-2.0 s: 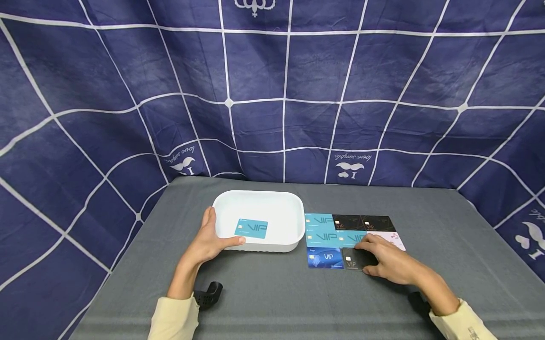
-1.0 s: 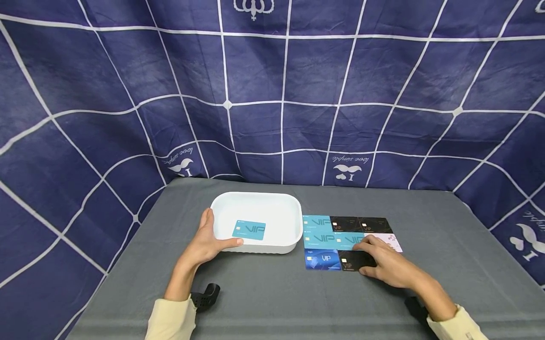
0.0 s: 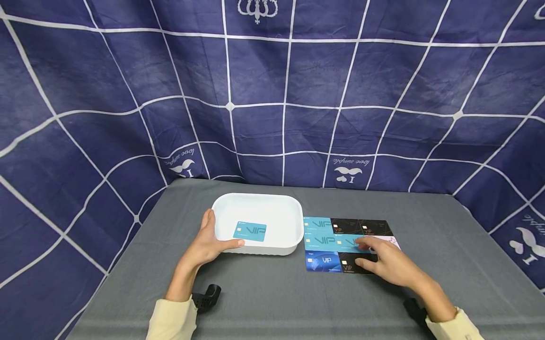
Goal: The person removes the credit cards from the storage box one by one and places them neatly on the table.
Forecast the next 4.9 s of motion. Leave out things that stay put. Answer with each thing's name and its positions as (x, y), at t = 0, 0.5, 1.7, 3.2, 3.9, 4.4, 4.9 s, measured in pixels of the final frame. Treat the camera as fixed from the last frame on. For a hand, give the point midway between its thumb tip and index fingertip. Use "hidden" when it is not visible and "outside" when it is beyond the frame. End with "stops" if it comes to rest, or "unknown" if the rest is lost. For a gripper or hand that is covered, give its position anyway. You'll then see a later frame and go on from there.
right hand: (353, 255) (330, 237) (265, 217) (240, 227) (243, 235) stops

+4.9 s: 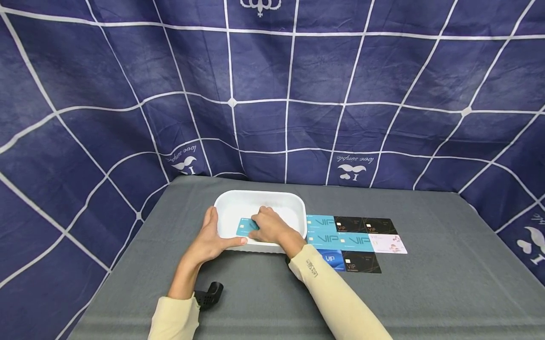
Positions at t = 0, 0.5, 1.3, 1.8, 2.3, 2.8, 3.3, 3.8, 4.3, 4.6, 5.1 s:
light blue VIP card: (251, 227) (252, 226) (249, 224) (248, 220) (257, 219) (279, 224) (309, 239) (355, 252) (395, 264) (401, 265) (402, 268)
right hand: (246, 231) (246, 232) (243, 227) (243, 223) (252, 222) (271, 228) (303, 242) (350, 256) (390, 265) (397, 267) (399, 272)

